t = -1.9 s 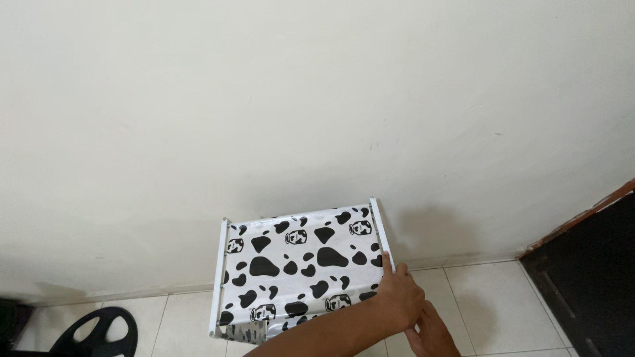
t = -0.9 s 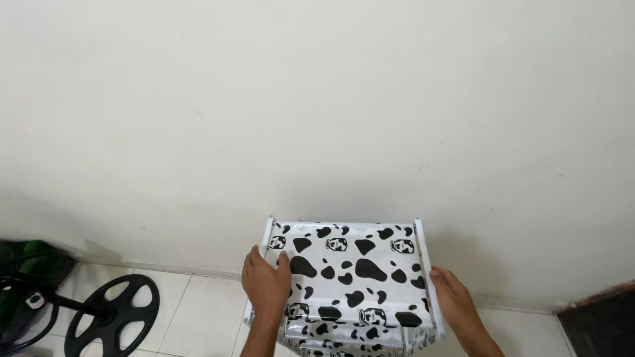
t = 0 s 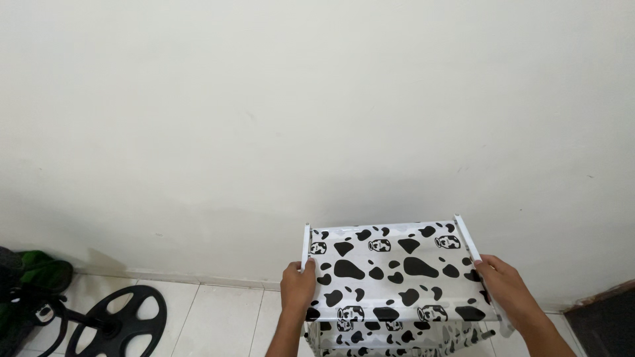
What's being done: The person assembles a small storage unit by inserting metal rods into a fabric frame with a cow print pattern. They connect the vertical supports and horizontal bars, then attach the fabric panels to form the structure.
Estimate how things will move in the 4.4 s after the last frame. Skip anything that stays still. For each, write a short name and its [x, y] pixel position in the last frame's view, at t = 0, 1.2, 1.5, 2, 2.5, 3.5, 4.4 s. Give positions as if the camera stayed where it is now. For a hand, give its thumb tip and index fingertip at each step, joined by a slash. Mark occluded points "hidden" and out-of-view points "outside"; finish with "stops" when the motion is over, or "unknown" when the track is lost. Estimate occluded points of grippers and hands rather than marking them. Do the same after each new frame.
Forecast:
cow print shelf with white plastic ends: [392, 273] [385, 270] [386, 266] [393, 257] [394, 231] outside outside
left hand: [310, 259]/[303, 265] [310, 232]/[308, 224] [306, 231]/[306, 220] [305, 217]/[308, 216] [309, 223]/[317, 219] [421, 302]/[439, 293] outside
right hand: [479, 262]/[472, 265] [469, 258]/[467, 262] [469, 257]/[466, 264] [476, 246]/[471, 254] [484, 229]/[479, 229] outside unknown

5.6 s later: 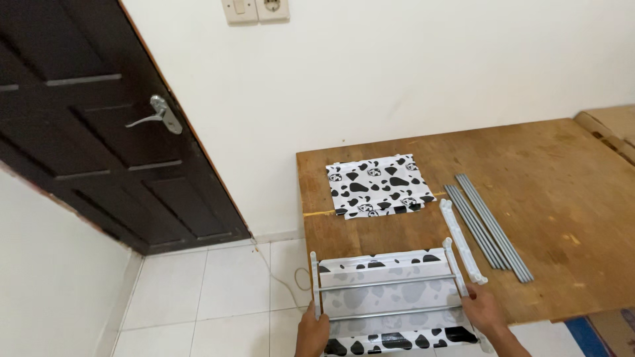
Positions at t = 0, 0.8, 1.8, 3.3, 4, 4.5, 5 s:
cow print shelf with white plastic ends: [389, 300] [388, 286] hidden hidden hidden hidden hidden
left hand: [323, 314]/[313, 298] [329, 307]/[311, 294] outside outside outside outside unknown
right hand: [464, 298]/[462, 287] [441, 282]/[448, 277] [266, 337]/[261, 315] outside outside outside unknown

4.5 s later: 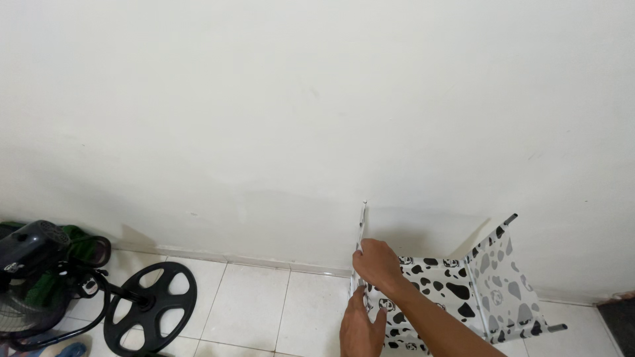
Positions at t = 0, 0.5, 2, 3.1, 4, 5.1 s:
cow print fabric side panel: [359, 248] [353, 221] [434, 303] [409, 297] [382, 217] [397, 231]
cow print fabric side panel: [504, 286] [504, 286] [504, 286] [528, 256] [464, 247] [440, 268]
left hand: [382, 310]/[358, 286] [363, 280]/[347, 262] [430, 287]/[433, 280] [420, 277]/[418, 269] [382, 209]/[387, 215] [395, 209]/[402, 215]
right hand: [360, 252]/[366, 260] [354, 217]/[364, 227] [466, 287]/[462, 282] [541, 245]/[548, 255] [517, 217]/[518, 212] [457, 213]/[456, 229]

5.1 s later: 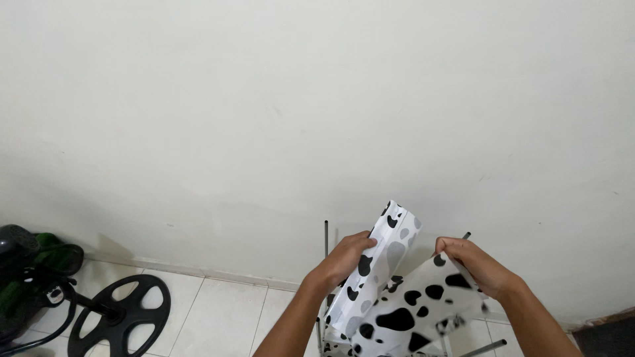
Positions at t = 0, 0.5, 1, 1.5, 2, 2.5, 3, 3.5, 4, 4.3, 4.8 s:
cow print fabric side panel: [375, 266] [407, 274] [414, 287] [402, 277] [390, 264] [387, 278] [389, 278] [401, 251] [383, 255] [378, 263] hidden
cow print fabric side panel: [422, 305] [435, 303] [444, 307] [436, 287] [430, 308] [399, 293] [405, 297] [400, 296] [387, 307] [380, 312] [378, 319]
left hand: [372, 242]/[381, 246] [415, 290]/[407, 279] [420, 305]/[409, 289] [428, 329]/[412, 277] [384, 287]/[383, 273] [383, 296]/[386, 276] [377, 296]/[381, 279] [343, 272]/[332, 256] [325, 272]/[316, 261] [320, 321]/[315, 317] [299, 347]/[293, 338]
right hand: [440, 244]/[440, 262] [439, 250]/[434, 262] [434, 254]/[435, 269] [433, 247]/[432, 262] [431, 259]/[444, 277] [418, 265]/[407, 257] [426, 281]/[422, 278] [452, 278]/[440, 275] [427, 290]/[422, 283] [410, 295]/[407, 288] [404, 302]/[405, 300]

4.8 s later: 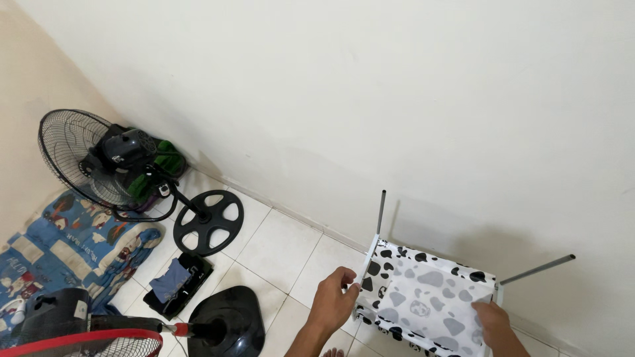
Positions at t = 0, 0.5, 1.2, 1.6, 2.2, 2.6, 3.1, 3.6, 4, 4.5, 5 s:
cow print fabric side panel: [435, 302] [426, 302] [423, 289] stops
gray metal rod: hidden [346, 294] [342, 291] [351, 294] [362, 298] [374, 304] [370, 286] [362, 278] [370, 272] [364, 263] [363, 246]
left hand: [357, 284]/[353, 277] [352, 301]/[351, 286] [355, 292]/[353, 292] [357, 316]/[356, 316] [366, 310]/[375, 317] [371, 310]/[380, 314] [378, 307]/[385, 316] [366, 279]/[374, 290] [379, 279]/[377, 269] [377, 267]/[376, 260] [379, 262]/[377, 256]
right hand: [470, 297]/[471, 297] [442, 297]/[453, 288] [348, 283]/[361, 291] [362, 290]/[375, 298] [376, 308]/[384, 311] [392, 314]/[398, 318] [373, 286]/[381, 294] [363, 269]/[367, 273] [378, 250]/[374, 254] [378, 229]/[373, 232] [379, 210]/[373, 220]

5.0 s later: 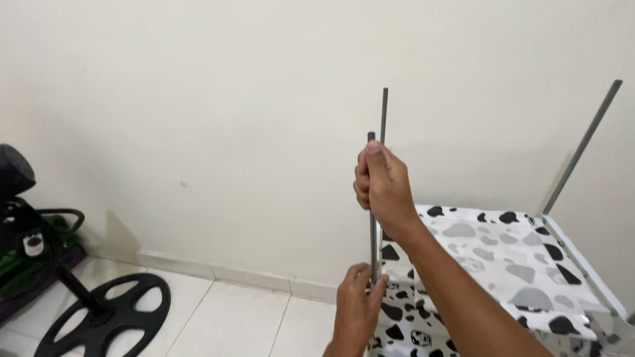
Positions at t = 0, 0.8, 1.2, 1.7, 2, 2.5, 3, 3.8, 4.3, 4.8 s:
gray metal rod: [373, 210] [412, 176] [446, 228] [455, 225] [480, 230] [493, 229] [479, 233] [385, 250] stops
left hand: [385, 276]/[376, 270] [396, 269]/[379, 241] [418, 215]/[420, 213] [426, 221]/[422, 220] [423, 222]/[394, 212] [470, 269]/[461, 253] [447, 273]/[437, 259] [380, 216]/[371, 208] [365, 206]/[361, 198] [361, 203]/[359, 198]
right hand: [378, 144]/[368, 175] [391, 142]/[376, 155] [396, 213]/[382, 207] [481, 235]/[466, 224] [507, 238]/[491, 229] [517, 238]/[502, 230] [506, 243]/[489, 234] [447, 210]/[444, 198] [348, 132]/[351, 145] [352, 121]/[353, 153]

